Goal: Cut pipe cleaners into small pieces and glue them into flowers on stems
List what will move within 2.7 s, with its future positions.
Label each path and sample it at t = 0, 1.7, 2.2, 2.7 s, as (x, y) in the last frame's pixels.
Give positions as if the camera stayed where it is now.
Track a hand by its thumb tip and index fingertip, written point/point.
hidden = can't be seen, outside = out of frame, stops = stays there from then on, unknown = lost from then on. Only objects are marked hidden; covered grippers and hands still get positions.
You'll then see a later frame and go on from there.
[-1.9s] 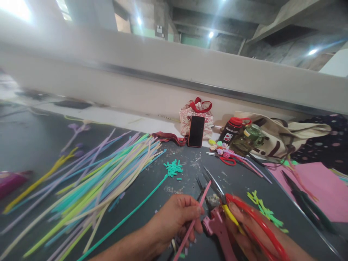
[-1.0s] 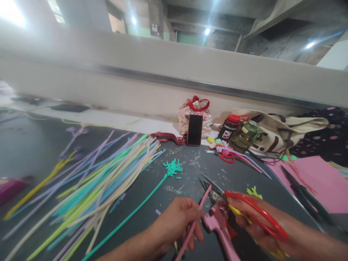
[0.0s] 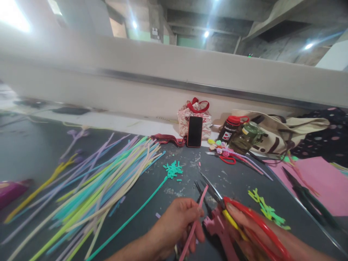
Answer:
red and yellow scissors: (231, 208) (228, 209) (232, 208) (232, 215)
pink pipe cleaner: (194, 224) (197, 230) stops
right hand: (231, 208)/(228, 224) (223, 208)/(222, 215) (231, 208)/(226, 208) (237, 222)/(223, 218)

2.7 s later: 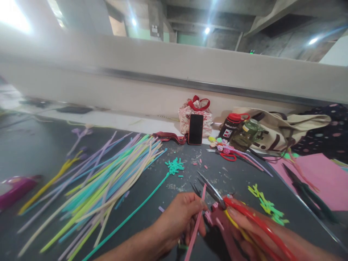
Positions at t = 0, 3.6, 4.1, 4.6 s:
red and yellow scissors: (231, 207) hidden (239, 199) (234, 207)
left hand: (207, 202)/(207, 211) (208, 210)/(207, 217) (205, 207)/(206, 213) (208, 205)/(207, 213)

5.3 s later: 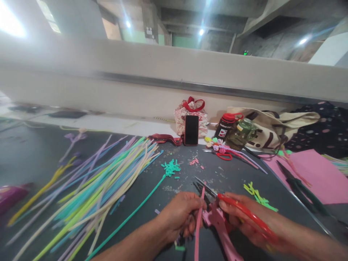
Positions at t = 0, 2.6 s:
pink pipe cleaner: (198, 223) (188, 220)
left hand: (206, 205)/(206, 211) (201, 196)/(202, 203)
right hand: (220, 199)/(218, 204) (226, 207)/(228, 221)

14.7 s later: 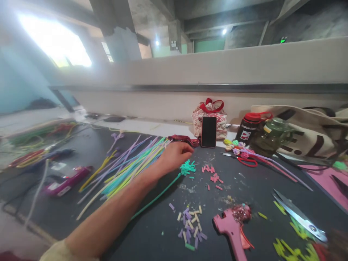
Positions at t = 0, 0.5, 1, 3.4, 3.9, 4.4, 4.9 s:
teal pipe cleaner: (156, 199) (171, 182) (158, 199) hidden hidden hidden (180, 220)
left hand: (190, 155)/(194, 154) (168, 183)/(167, 187) (181, 179)/(180, 184) (145, 193)/(147, 194) (182, 218)/(189, 215) (200, 194)/(205, 196) (207, 182)/(207, 192)

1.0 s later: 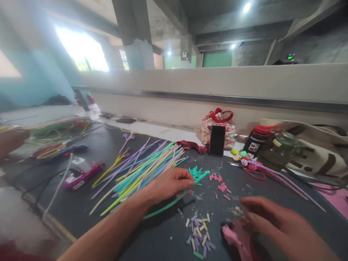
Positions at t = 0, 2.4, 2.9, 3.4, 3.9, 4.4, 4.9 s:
teal pipe cleaner: (177, 199) hidden hidden hidden (198, 220) (197, 213) (195, 216)
left hand: (194, 183)/(192, 188) (155, 194)/(156, 196) (192, 222)/(197, 221) (211, 200)/(215, 203) (219, 189)/(219, 199) (216, 192)/(214, 200) (216, 198)/(214, 202)

